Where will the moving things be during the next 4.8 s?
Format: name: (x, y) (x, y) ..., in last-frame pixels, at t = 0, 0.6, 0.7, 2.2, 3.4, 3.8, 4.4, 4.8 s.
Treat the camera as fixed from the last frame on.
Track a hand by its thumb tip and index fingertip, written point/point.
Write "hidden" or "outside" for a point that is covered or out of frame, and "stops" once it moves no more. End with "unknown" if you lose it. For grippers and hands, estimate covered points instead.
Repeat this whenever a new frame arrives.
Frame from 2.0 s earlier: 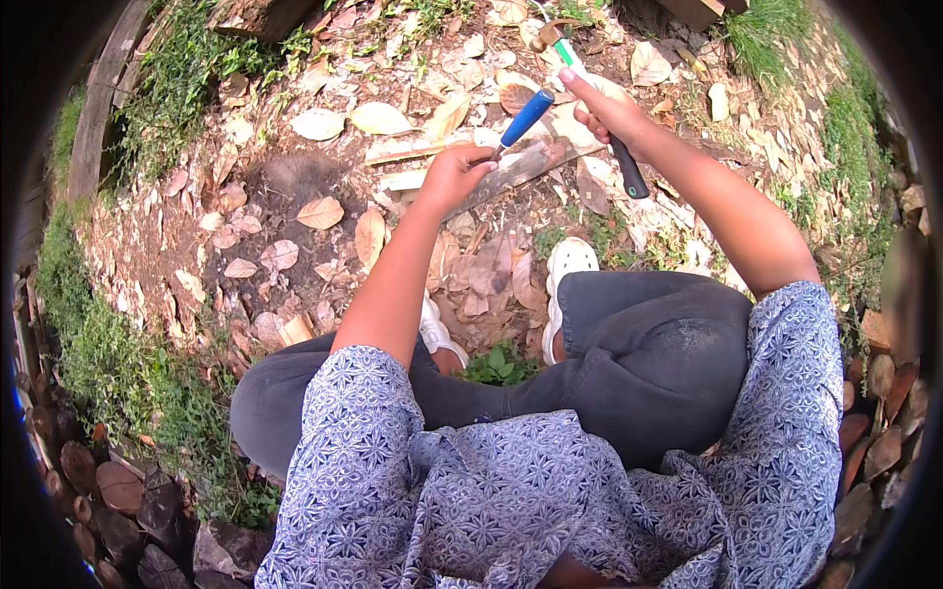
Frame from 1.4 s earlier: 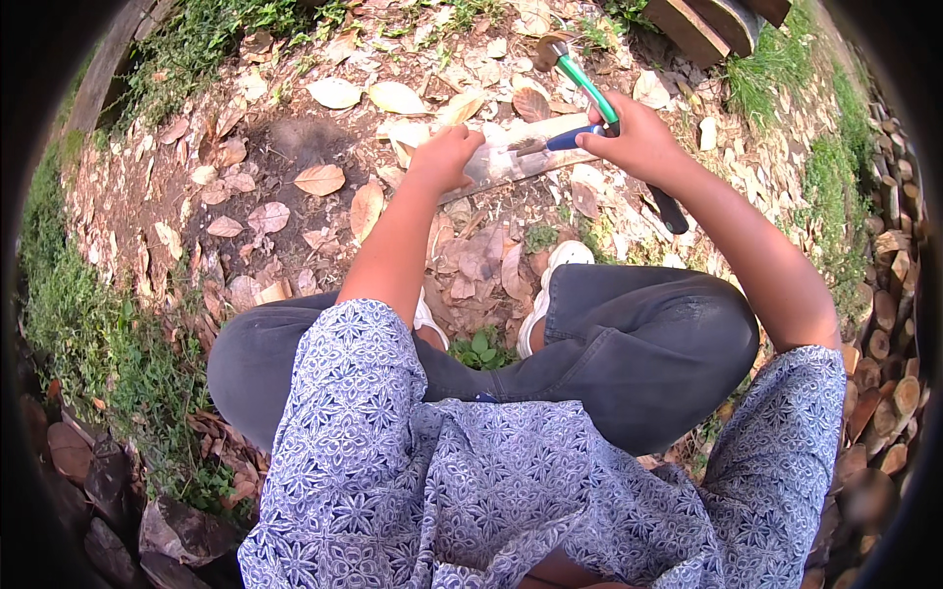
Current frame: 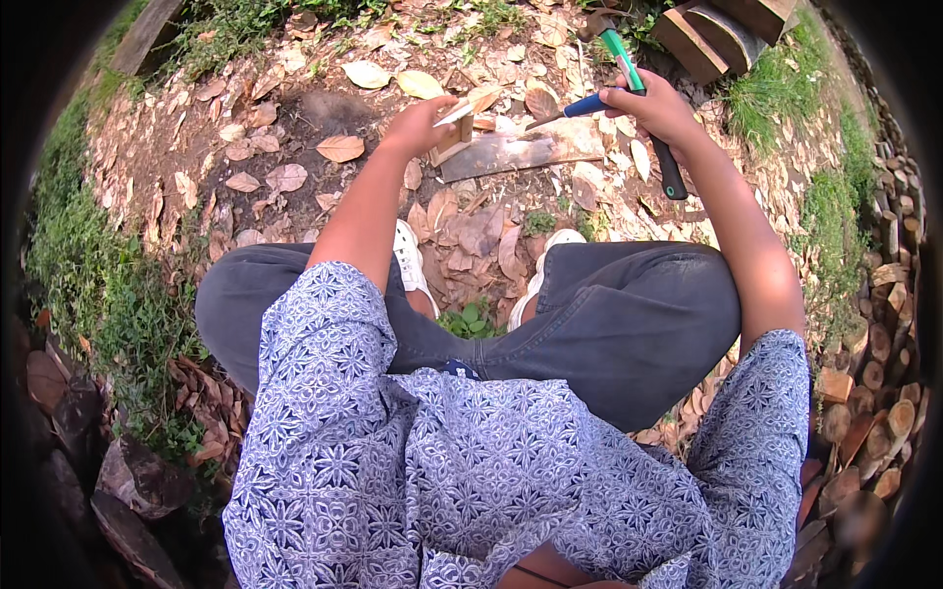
hammer with green and black handle: (642, 100) (644, 103) (644, 103) (645, 129) (624, 129) (624, 124) (613, 161) (613, 176)
chisel with bright blue handle: (569, 112) (574, 119) (575, 122) (569, 126) (550, 131) (543, 127) (552, 182) (555, 191)
small pale wooden frame piece: (454, 133) (443, 169) (441, 171) (457, 162) (457, 145) (450, 155) stops
left hand: (454, 128)/(452, 102) (448, 148)/(451, 133) (446, 150)/(452, 136) (443, 185)/(462, 135) (456, 148)/(455, 130) (466, 162)/(458, 140) stops
right hand: (602, 91)/(616, 88) (608, 108)/(619, 93) (608, 109)/(619, 93) (598, 111)/(605, 103) (576, 119)/(583, 108) (562, 115)/(563, 103) (580, 185)/(586, 174) (586, 197)/(589, 171)

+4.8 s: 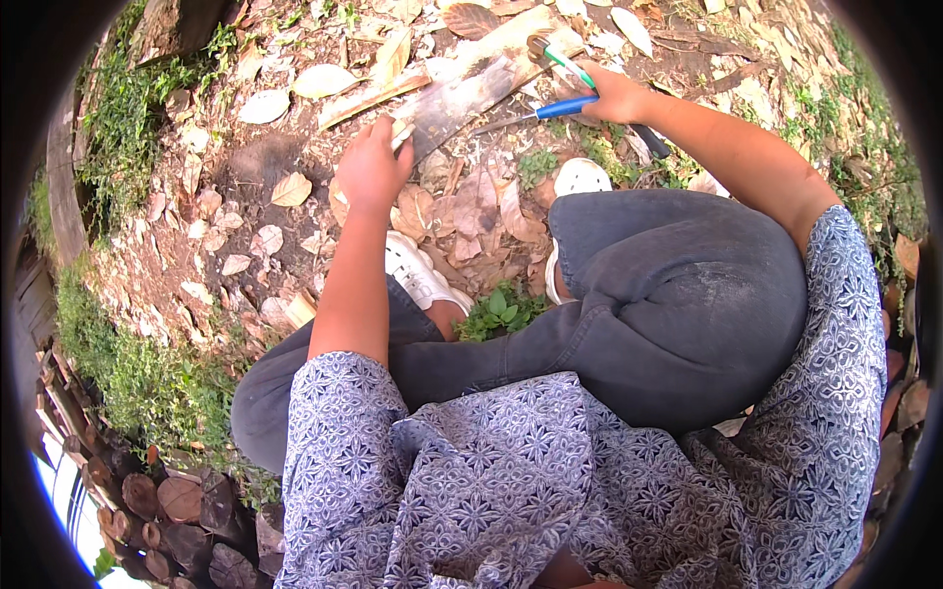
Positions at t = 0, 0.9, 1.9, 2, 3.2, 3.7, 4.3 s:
chisel with bright blue handle: (542, 113) (537, 119) (471, 101) (466, 107) (440, 114) (439, 112) (432, 117)
small pale wooden frame piece: (396, 137) (392, 140) (433, 153) (433, 155) (442, 161) stops
left hand: (409, 140)/(390, 125) (406, 141)/(379, 139) (446, 152)/(421, 150) (446, 154)/(421, 151) (456, 162)/(428, 159) (465, 164)/(429, 160) (464, 162)/(429, 158)
right hand: (583, 108)/(574, 70) (578, 124)/(555, 109) (488, 101)/(464, 95) (482, 106)/(461, 105) (454, 109)/(449, 116) stops

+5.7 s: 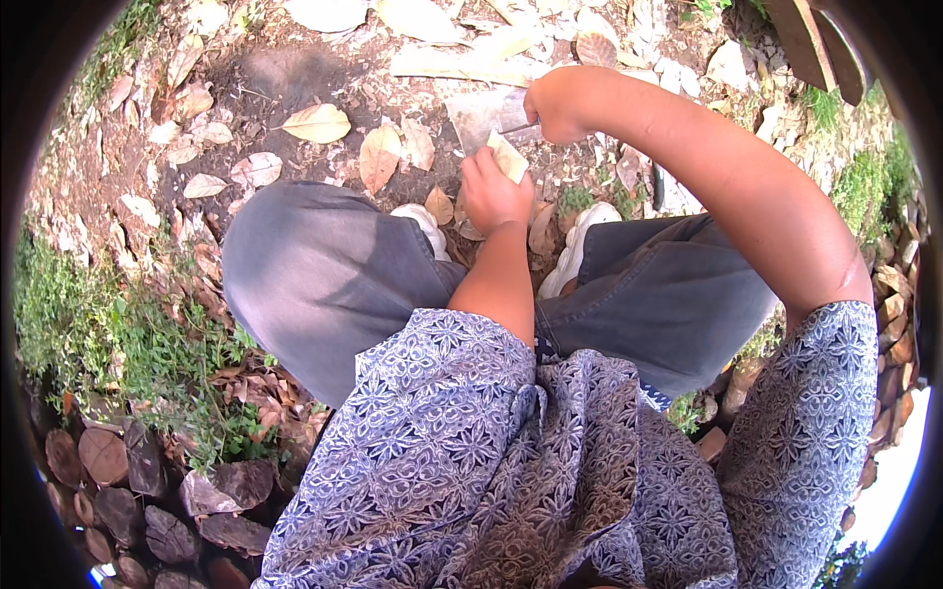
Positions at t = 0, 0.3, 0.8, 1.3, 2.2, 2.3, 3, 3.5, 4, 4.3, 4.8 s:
chisel with bright blue handle: (528, 127) (518, 132) (508, 137) (518, 137) (536, 138) (529, 139) (497, 144) (520, 131) (534, 131) (522, 132) (526, 130)
left hand: (519, 173)/(489, 152) (520, 172)/(490, 153) (526, 175)/(494, 154) (526, 176)/(493, 153) (532, 179)/(498, 153) stops
right hand: (568, 127)/(546, 124) (563, 125)/(553, 129) (561, 133)/(556, 131) (542, 146)/(538, 141) (569, 151)/(555, 141) (555, 156)/(547, 148) (539, 162)/(535, 149) (545, 140)/(537, 130) (557, 137)/(545, 125) (549, 135)/(541, 128) (511, 140)/(516, 129)

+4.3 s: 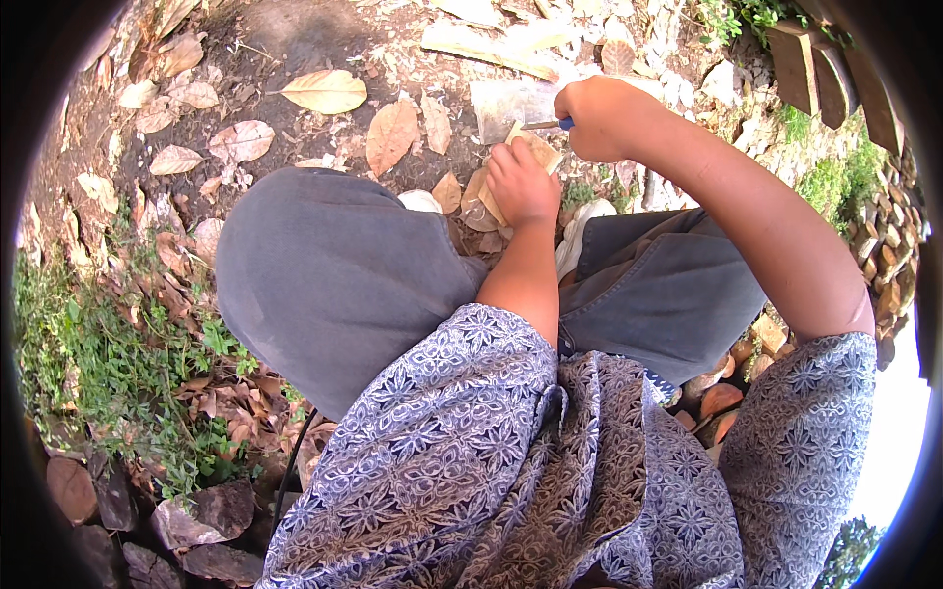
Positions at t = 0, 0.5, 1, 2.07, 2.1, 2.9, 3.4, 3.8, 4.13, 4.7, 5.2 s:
chisel with bright blue handle: (561, 124) (563, 122) (565, 121) (588, 129) (586, 129) (581, 128) (578, 128) (582, 125) (581, 133) (576, 133) (571, 131)
small pale wooden frame piece: (530, 156) (527, 157) (526, 153) (527, 152) (526, 151) (513, 155) stops
left hand: (549, 172)/(520, 144) (543, 173)/(517, 147) (542, 172)/(515, 145) (538, 170)/(513, 142) (537, 169)/(512, 142) (521, 165)/(500, 140) (514, 161)/(499, 141) stops
right hand: (592, 131)/(578, 123) (558, 131)/(557, 121) (587, 129)/(571, 117) (601, 135)/(594, 128) (598, 133)/(593, 128) (575, 137)/(568, 130) (595, 137)/(584, 125) (593, 133)/(584, 125) (593, 140)/(583, 130) stops

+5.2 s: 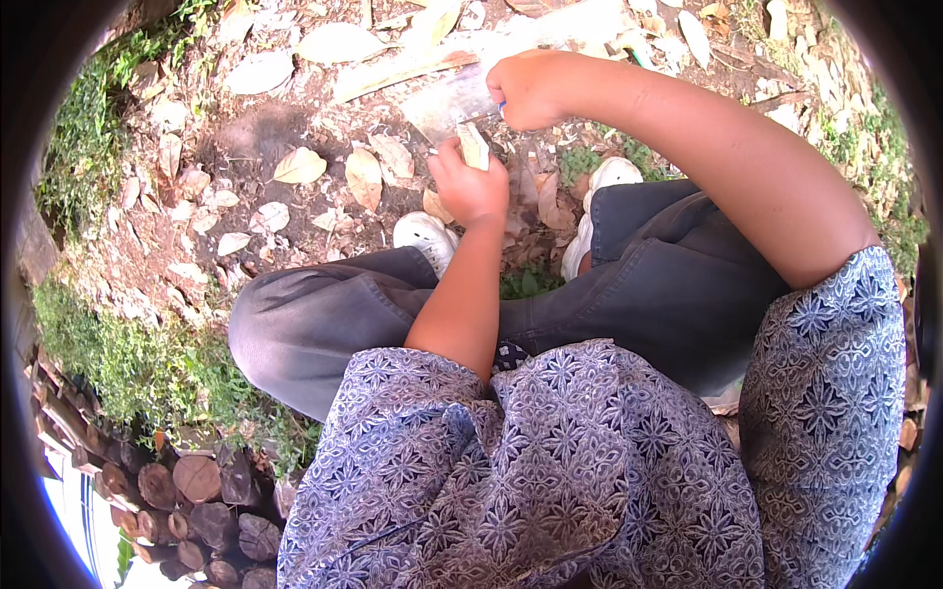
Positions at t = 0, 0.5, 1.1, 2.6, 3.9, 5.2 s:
small pale wooden frame piece: (473, 147) (470, 145) (473, 140) (469, 136) (464, 135) (440, 135)
left hand: (483, 156)/(459, 143) (481, 153)/(456, 141) (485, 155)/(461, 144) (480, 149)/(454, 137) (479, 144)/(451, 137) (457, 116)/(430, 104)
right hand: (522, 112)/(515, 104) (535, 118)/(523, 111) (518, 122)/(508, 109) (521, 120)/(522, 103) (521, 118)/(523, 100) outside

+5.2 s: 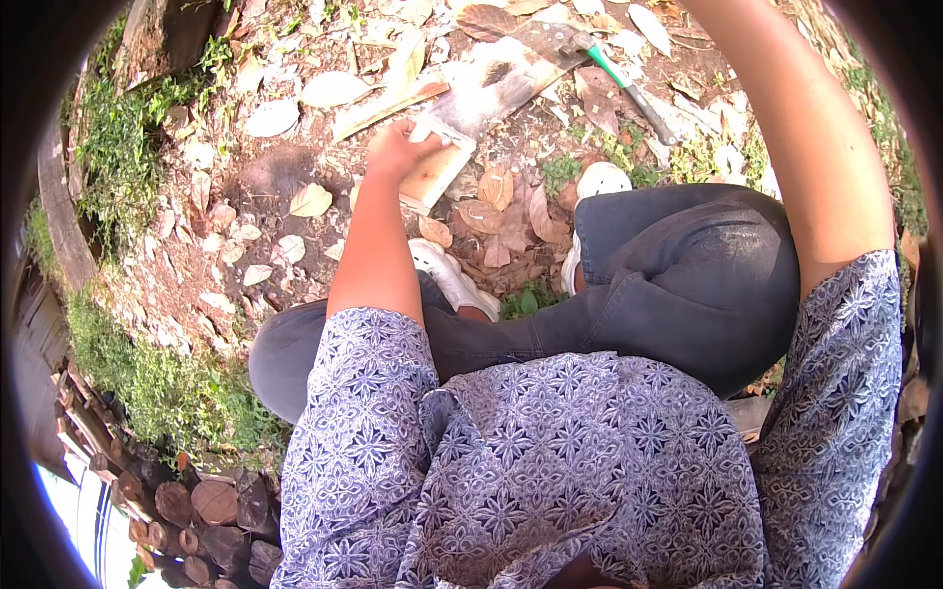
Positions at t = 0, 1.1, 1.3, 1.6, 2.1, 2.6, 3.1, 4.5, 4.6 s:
hammer with green and black handle: (622, 80) (622, 80) (622, 80) (622, 80) (622, 80) (622, 80) (622, 81) (504, 174) (520, 179)
small pale wooden frame piece: (435, 165) (435, 135) (432, 131) (431, 133) (450, 151) (451, 148) (451, 148) hidden hidden
chisel with dark navy handle: hidden (497, 112) (489, 101) (460, 98) (409, 116) (421, 123) (422, 130) (430, 122) (422, 124)
left hand: (444, 144)/(422, 137) (449, 160)/(417, 112) (447, 156)/(412, 109) (449, 156)/(410, 109) (455, 118)/(426, 99) (443, 119)/(434, 113) (448, 125)/(438, 120) stops
right hand: outside (496, 123)/(490, 96) (485, 115)/(481, 87) (458, 114)/(456, 88) (422, 138)/(412, 109) (577, 15)/(572, 1) (644, 122)/(656, 106) (540, 187)/(557, 167) (547, 183)/(551, 157)

